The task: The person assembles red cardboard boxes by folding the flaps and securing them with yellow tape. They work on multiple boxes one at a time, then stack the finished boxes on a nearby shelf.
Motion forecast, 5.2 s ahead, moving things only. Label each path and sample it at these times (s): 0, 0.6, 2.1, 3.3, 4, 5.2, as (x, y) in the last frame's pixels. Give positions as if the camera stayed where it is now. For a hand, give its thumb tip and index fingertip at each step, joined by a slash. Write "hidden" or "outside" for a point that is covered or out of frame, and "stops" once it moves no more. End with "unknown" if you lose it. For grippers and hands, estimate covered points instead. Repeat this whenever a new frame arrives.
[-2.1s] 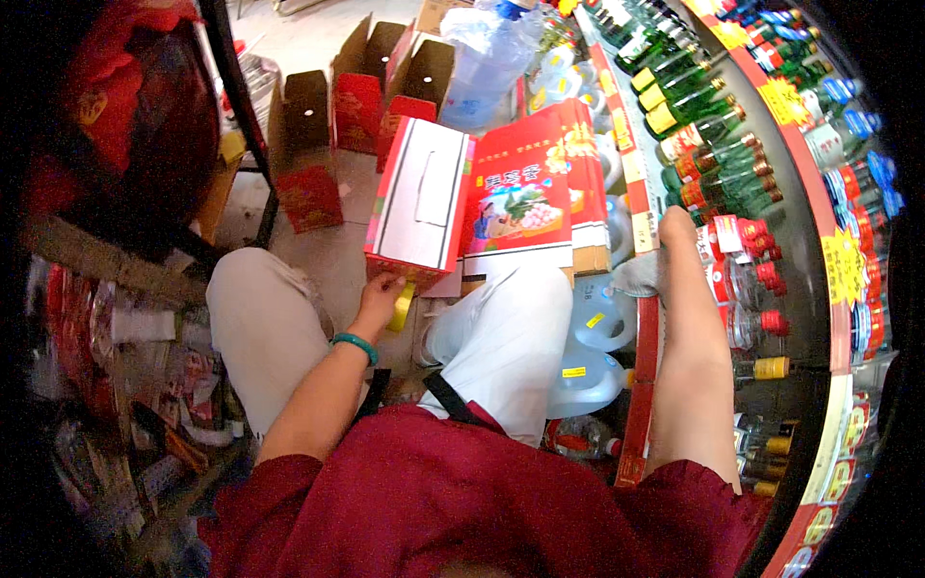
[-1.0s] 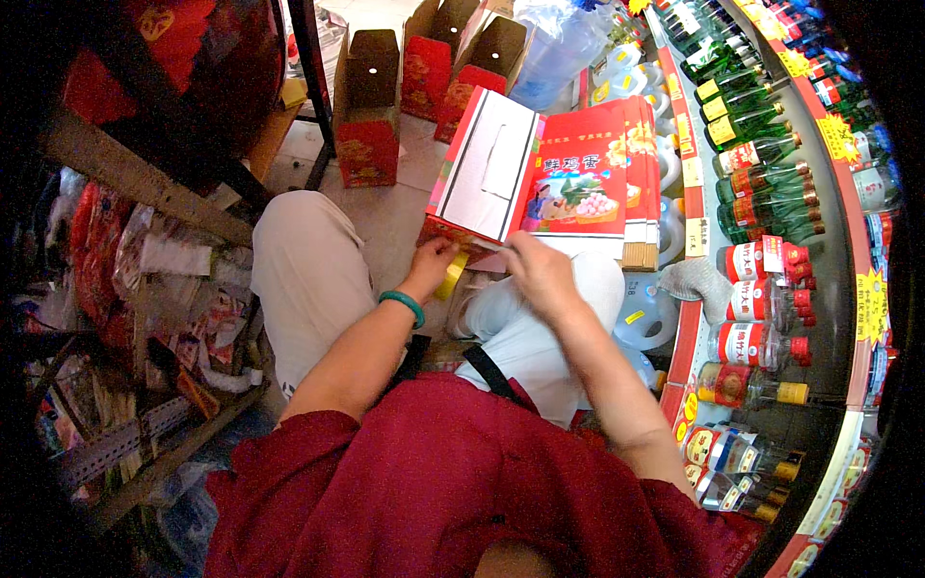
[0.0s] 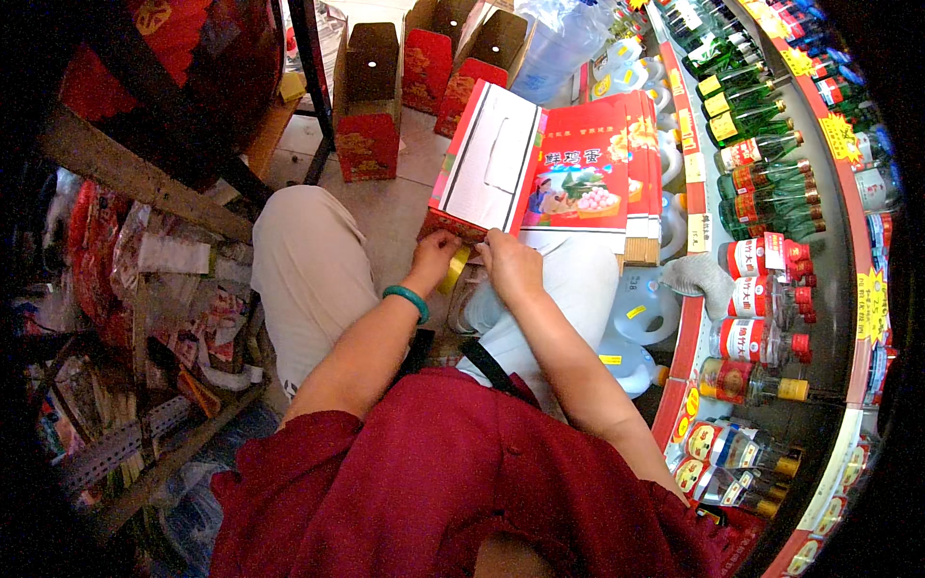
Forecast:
yellow tape roll: (454, 269) (455, 268) (453, 265) (430, 266) (422, 267) (432, 262)
small green utility knife: (474, 243) (474, 245) (466, 200) (476, 222) (523, 196) (476, 145)
left hand: (457, 241)/(456, 243) (458, 241)/(455, 241) (454, 237)/(452, 238) (436, 241)/(432, 246) (429, 240)/(426, 248) (430, 233)/(429, 240)
right hand: (482, 248)/(496, 248) (478, 250)/(492, 248) (478, 231)/(483, 200) (486, 225)/(495, 201) (509, 190)/(521, 197) (453, 164)/(491, 152)

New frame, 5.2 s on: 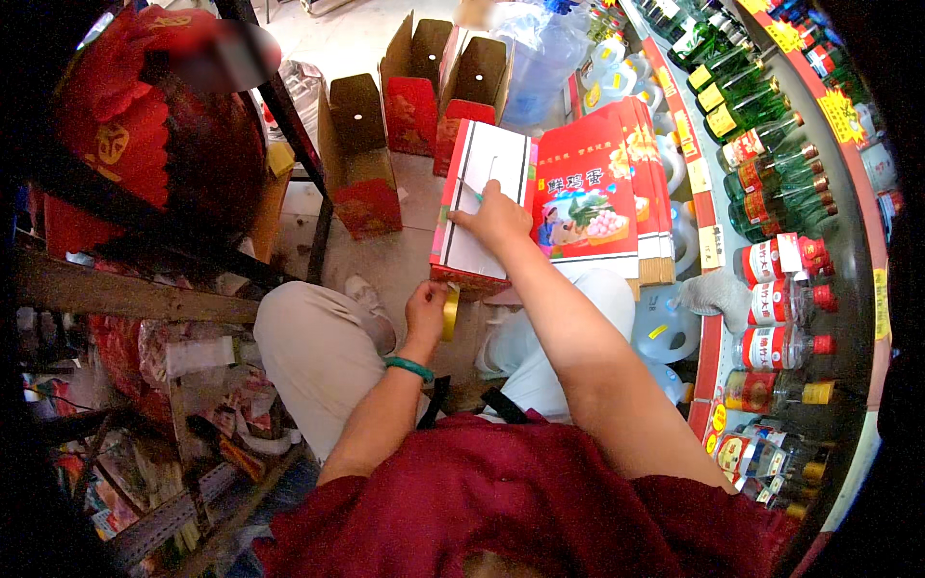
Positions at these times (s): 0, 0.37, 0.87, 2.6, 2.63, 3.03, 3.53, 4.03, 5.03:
yellow tape roll: (448, 314) (443, 312) (437, 311) (464, 337) (466, 336) (476, 322) (458, 323) (458, 325) (457, 318)
small green utility knife: (474, 195) (462, 196) (569, 197) hidden hidden hidden hidden hidden hidden
left hand: (442, 286)/(442, 292) (437, 286)/(438, 290) (433, 285)/(435, 288) (480, 322)/(470, 298) (481, 323)/(472, 298) (491, 333)/(479, 287) (475, 317)/(457, 286) (466, 313)/(458, 284) (459, 297)/(452, 288)
right hand: (454, 219)/(491, 199) (445, 217)/(480, 199) (576, 206)/(581, 199) (484, 314)/(486, 312) (484, 313)/(486, 310) (498, 294)/(508, 289) (487, 307)/(496, 304) (512, 281)/(520, 277) (508, 193)/(523, 187)

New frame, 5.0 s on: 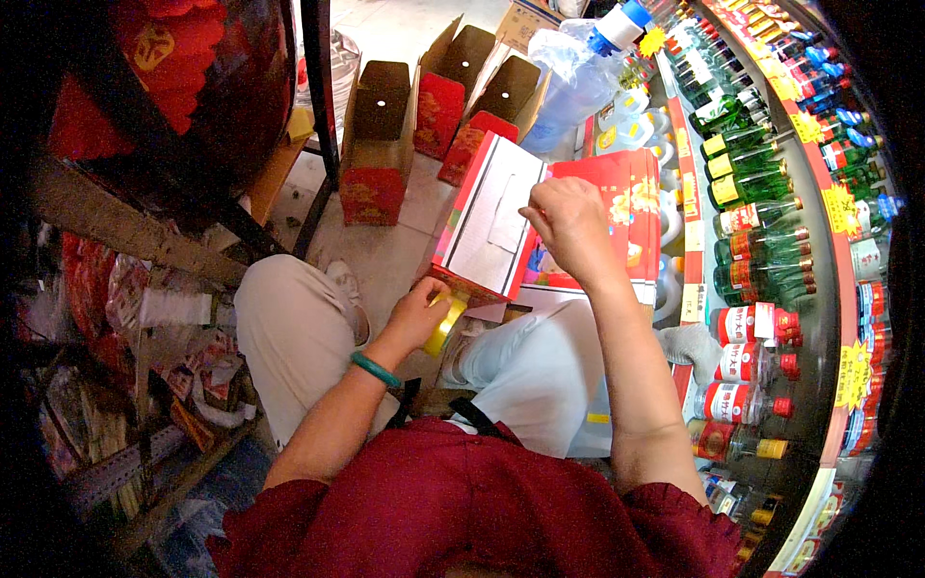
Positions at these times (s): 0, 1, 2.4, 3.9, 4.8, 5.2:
yellow tape roll: (444, 322) (443, 325) (438, 307) (434, 315) (435, 315) (425, 317)
left hand: (450, 302)/(444, 292) (457, 309)/(451, 294) (436, 286)/(432, 283) (438, 286)/(427, 283) (442, 280)/(428, 275) (430, 289)/(423, 283)
right hand: (527, 212)/(541, 210) (556, 157)/(572, 156) (504, 134)/(515, 137) (507, 132)/(510, 135) (446, 258)/(459, 195) unknown

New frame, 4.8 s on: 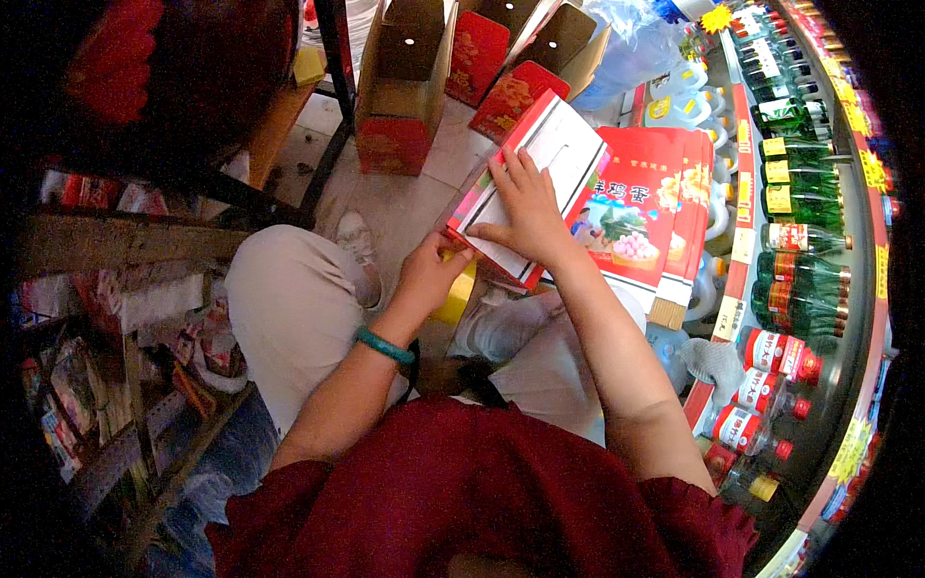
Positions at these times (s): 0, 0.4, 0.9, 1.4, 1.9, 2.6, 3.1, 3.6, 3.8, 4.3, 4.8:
red gift box with white bottom: (529, 188) (516, 188) (501, 189) (499, 177) (506, 180) (493, 184) (493, 184) (497, 174) (497, 174) (464, 162) (464, 162)
yellow tape roll: (455, 290) (444, 292) (443, 284) (423, 269) (415, 269) (413, 267) (427, 267) (432, 267) (434, 266) (432, 267) (427, 278)
small green utility knife: hidden hidden hidden hidden hidden hidden (577, 237) (443, 242) (443, 241) (471, 251) (734, 301)
left hand: (467, 253)/(451, 244) (452, 263)/(445, 252) (440, 249)/(438, 252) (423, 238)/(418, 238) (420, 232)/(419, 232) (414, 231)/(412, 230) (431, 234)/(427, 235) (431, 236)/(428, 237) (431, 236)/(428, 237) (430, 237)/(427, 237) (433, 249)/(432, 252)

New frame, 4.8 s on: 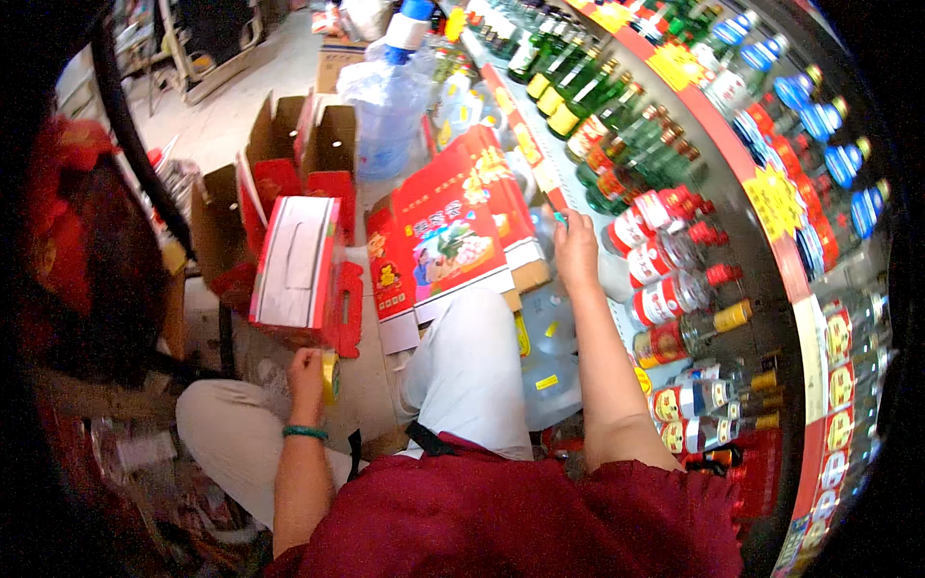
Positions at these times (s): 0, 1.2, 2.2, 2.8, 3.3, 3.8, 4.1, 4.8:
yellow tape roll: (328, 376) (356, 376) (391, 438) (390, 438) (394, 443) (397, 403) (359, 370) (369, 360)
left hand: (318, 352)/(321, 355) (350, 353)/(354, 355) (395, 403)/(401, 411) (395, 405)/(401, 405) (402, 408)/(409, 409) (396, 389)/(395, 372) (388, 379)/(384, 358) (360, 364)/(343, 334)
right hand: (561, 226)/(565, 213) (600, 318)/(602, 309) (420, 414)/(409, 406) (421, 412)/(400, 406) (416, 415)/(404, 407) (407, 380)/(413, 374) (395, 357)/(394, 358) (392, 386)/(393, 370)

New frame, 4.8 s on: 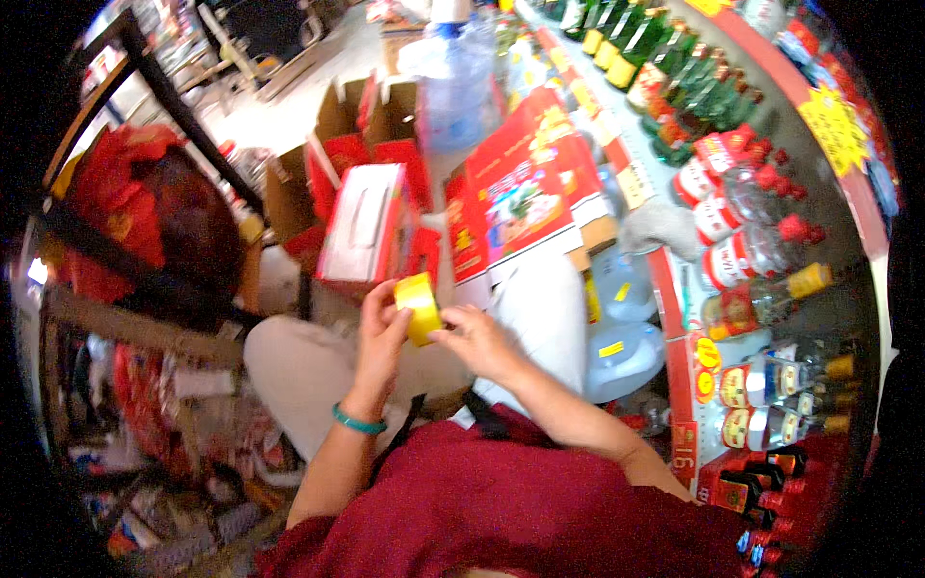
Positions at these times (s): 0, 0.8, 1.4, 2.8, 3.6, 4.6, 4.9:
red gift box with white bottom: (369, 231) (366, 234) (373, 234) (428, 264) (411, 292) (421, 267) (424, 249)
yellow tape roll: (419, 308) (635, 138) stops
left hand: (409, 310)/(396, 282) (376, 291)/(353, 265) (375, 279)/(349, 261) (387, 215)/(382, 210) (395, 322)/(395, 330) (385, 281)/(375, 281) (352, 211)/(329, 212)
right hand: (439, 334)/(443, 319) (636, 142)/(644, 134) (527, 188)/(528, 168) (448, 199)/(453, 181) (429, 366)/(431, 329) (451, 265)/(456, 257) (459, 283)/(459, 278)

